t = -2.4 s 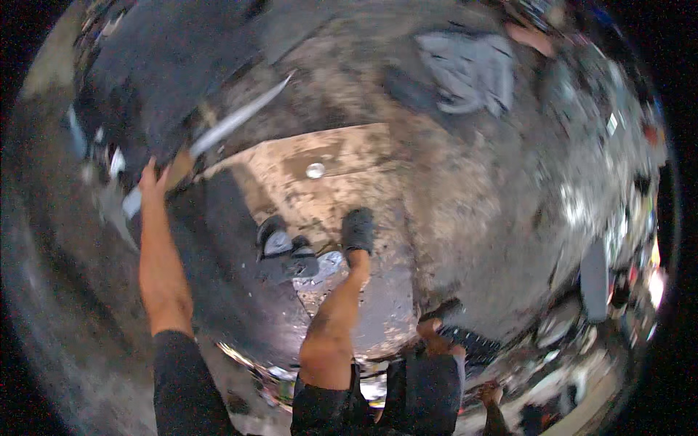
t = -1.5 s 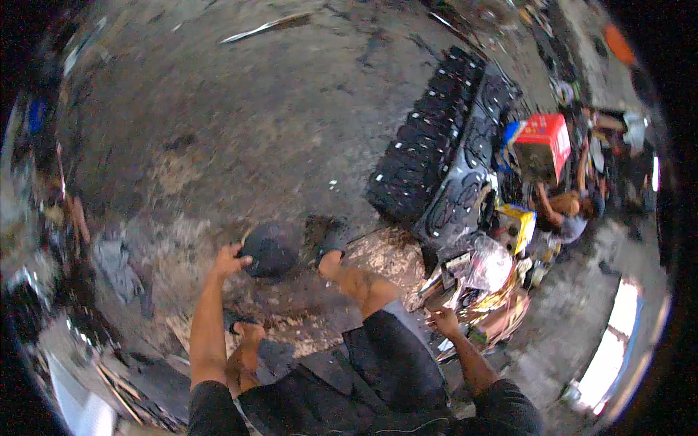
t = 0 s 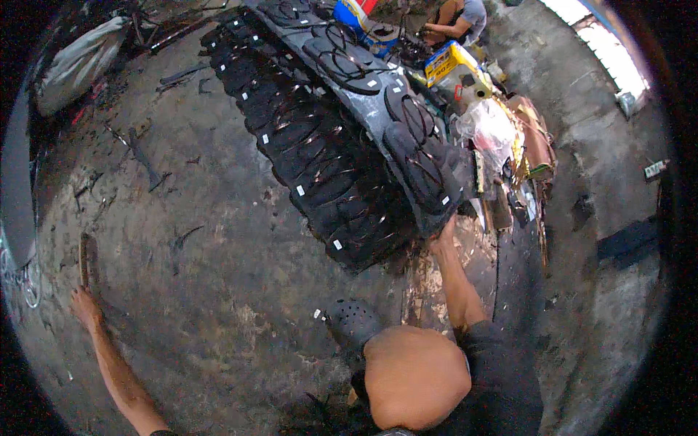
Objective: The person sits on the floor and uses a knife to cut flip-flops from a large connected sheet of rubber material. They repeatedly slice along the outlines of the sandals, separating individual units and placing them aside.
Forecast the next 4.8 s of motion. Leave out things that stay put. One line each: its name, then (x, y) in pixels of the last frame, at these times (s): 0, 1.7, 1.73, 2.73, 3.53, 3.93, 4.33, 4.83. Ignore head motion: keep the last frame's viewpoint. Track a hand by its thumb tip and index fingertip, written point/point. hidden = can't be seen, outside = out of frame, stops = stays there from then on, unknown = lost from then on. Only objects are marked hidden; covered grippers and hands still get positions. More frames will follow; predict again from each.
stack of rubber flip-flop sheets: (371, 98) (333, 104) (349, 102) stops
rectangular sharpening stone block: (501, 209) (501, 209) (501, 209) (501, 209) (492, 196) (485, 196) (511, 215) (363, 212)
right hand: (443, 200)/(426, 201) (361, 181)/(369, 172) (381, 160)/(390, 155) (485, 214)/(487, 211) (497, 201)/(502, 199) (488, 200)/(495, 201) (512, 222)/(510, 223) (352, 213)/(347, 217)

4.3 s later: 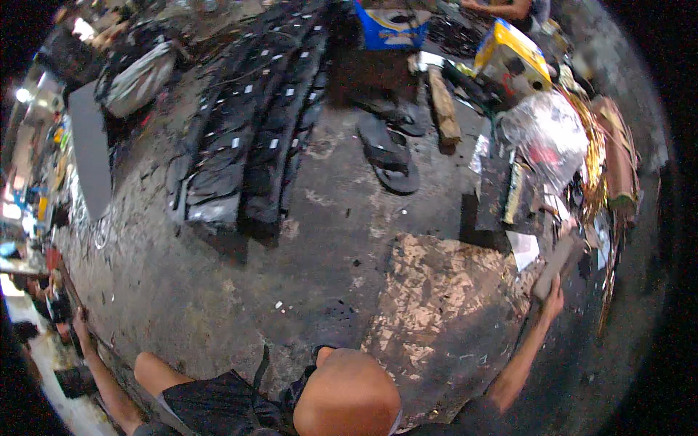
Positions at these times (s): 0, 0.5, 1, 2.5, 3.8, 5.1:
long knife with wooden handle: (72, 292) (72, 315) (104, 343) (197, 186) (355, 240) (368, 278)
rectangular sharpening stone block: (557, 267) (344, 236) (314, 239) (349, 242) stops
left hand: (79, 306)/(85, 303) (72, 319)/(75, 312) (113, 354)/(116, 350) (202, 198)/(209, 185) (182, 310)/(190, 304) (152, 347)/(156, 338)
right hand: (555, 277)/(556, 277) (341, 232)/(343, 234) (318, 231)/(322, 208) (237, 222)/(241, 183) (368, 267)/(374, 263) (361, 290)/(366, 271)

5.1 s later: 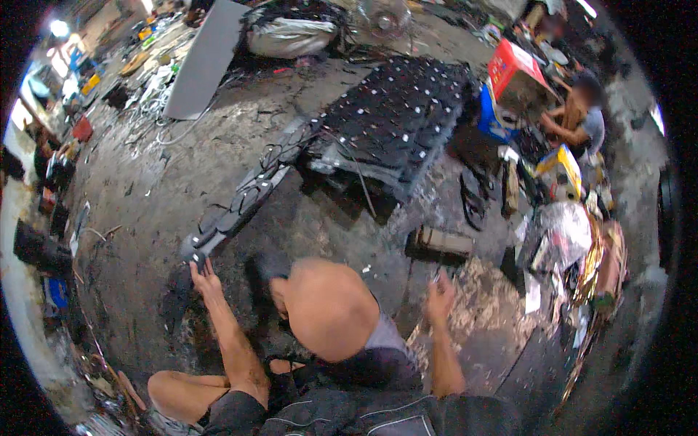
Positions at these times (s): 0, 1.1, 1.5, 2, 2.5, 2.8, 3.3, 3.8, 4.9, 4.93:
long knife with wooden handle: (441, 277) (442, 258) (312, 164) (377, 94) (341, 151) (317, 193) (277, 263) (246, 247) (423, 187) (445, 185)
long rubber strip of flip-flops: (253, 191) (235, 212) (215, 238) (244, 193) (323, 212) (292, 207) (285, 221) (280, 221) (316, 192) (316, 192)
left hand: (188, 261)/(193, 257) (174, 260)/(176, 263) (174, 283)/(172, 288) (180, 260)/(181, 257) (245, 259)/(248, 255) (229, 251)/(231, 249) (227, 258)/(237, 260) (227, 255)/(236, 258) (249, 302)/(252, 300) (268, 288)/(273, 286)
right hand: (432, 285)/(440, 271) (436, 287)/(445, 275) (299, 188)/(312, 195) (350, 112)/(354, 125) (431, 155)/(441, 165) (420, 198)/(424, 194) (296, 299)/(303, 302) (273, 272)/(288, 280) (411, 223)/(407, 236) (427, 220)/(422, 234)

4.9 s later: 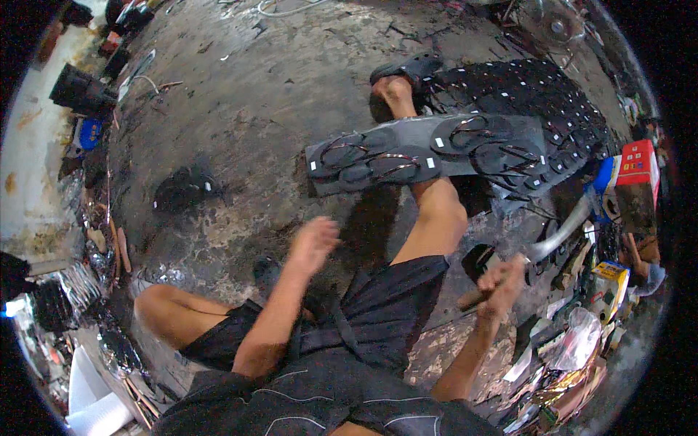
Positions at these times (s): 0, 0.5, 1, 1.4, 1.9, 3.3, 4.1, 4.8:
long knife with wooden handle: (549, 242) (446, 236) (336, 196) (321, 179) (303, 177) (488, 298) (358, 231) (344, 215)
long rubber strip of flip-flops: (428, 153) (378, 161) (340, 175) (340, 179) (400, 174) (297, 182) (319, 172) (323, 173)
rubber piece with flip-flop pair: hidden hidden hidden hidden (204, 200) (186, 194) stops
single black flip-flop: hidden hidden hidden hidden hidden (285, 193) (307, 181) (312, 183)
single black flip-flop: hidden hidden hidden hidden hidden (323, 153) (337, 148) (339, 151)
left hand: (313, 217)/(319, 216) (328, 167)/(327, 165) (283, 184)/(282, 181) (287, 196)/(286, 192) (190, 213)/(201, 209) (283, 209)/(294, 214) (316, 199)/(326, 216) (316, 198)/(327, 217)
right hand: (512, 259)/(498, 267) (426, 255)/(427, 250) (346, 247)/(356, 261) (336, 217)/(345, 225) (306, 210)/(309, 211) (482, 299)/(499, 292) (351, 233)/(360, 242) (336, 211)/(338, 206)

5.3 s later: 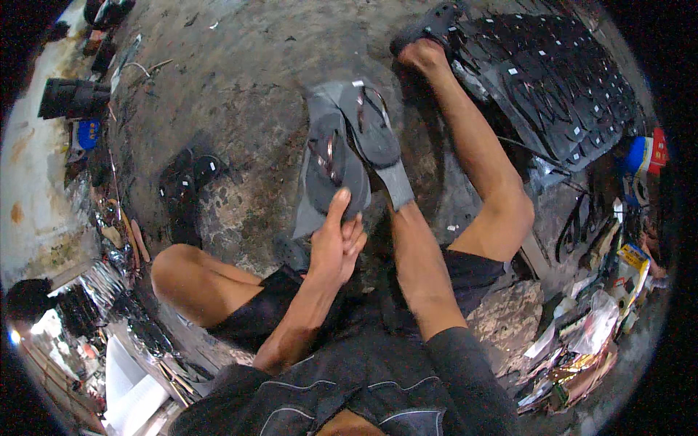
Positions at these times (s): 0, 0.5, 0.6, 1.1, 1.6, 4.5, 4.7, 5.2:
long knife with wooden handle: (367, 159) (351, 110) (424, 53) (341, 275) (295, 238) (345, 305) (352, 317) (318, 267)
single black flip-flop: (333, 169) (313, 210) (343, 215) (293, 327) (289, 326) (291, 317) (294, 325) (298, 330)
single black flip-flop: (371, 125) (434, 187) stops
left hand: (344, 192)/(353, 212) (337, 333)/(331, 294) (246, 386)/(237, 267) (238, 309)/(258, 284) (270, 310)/(273, 260) (214, 283)/(242, 282) (228, 294)/(255, 294) (274, 300)/(278, 294)
right hand: (359, 113)/(354, 100) (333, 132)/(333, 153) (357, 152)/(358, 166) (385, 330)/(386, 322) (369, 283)/(379, 268) (385, 331)/(379, 313) (398, 370)/(400, 360) (381, 316)/(393, 303)

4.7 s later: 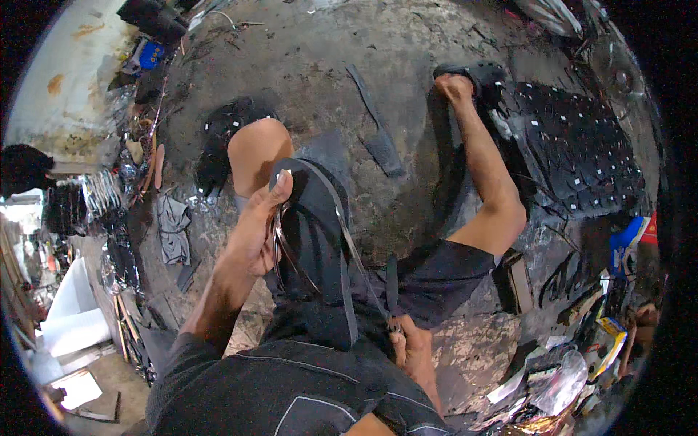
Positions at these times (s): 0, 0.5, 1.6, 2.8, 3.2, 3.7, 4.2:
long knife with wooden handle: (360, 265) (351, 201) (407, 218) (428, 193) (562, 292) (550, 255) (529, 215)
single black flip-flop: (311, 245) (323, 237) (328, 154) (357, 146) outside stops
single black flip-flop: (453, 196) (453, 196) (453, 196) (453, 196) (460, 187) (428, 171) (373, 121)
left hand: (283, 171)/(303, 186) (328, 183)/(323, 191) (342, 175)/(343, 163) (360, 191)/(357, 167) (461, 236)/(449, 195) (402, 202)/(397, 175) (388, 165)/(388, 149)
right hand: (389, 332)/(392, 325) (395, 255)/(407, 251) (416, 288)/(416, 279) (430, 187)/(421, 197) (548, 302)/(536, 293) (532, 267)/(518, 261) (504, 243)/(490, 237)

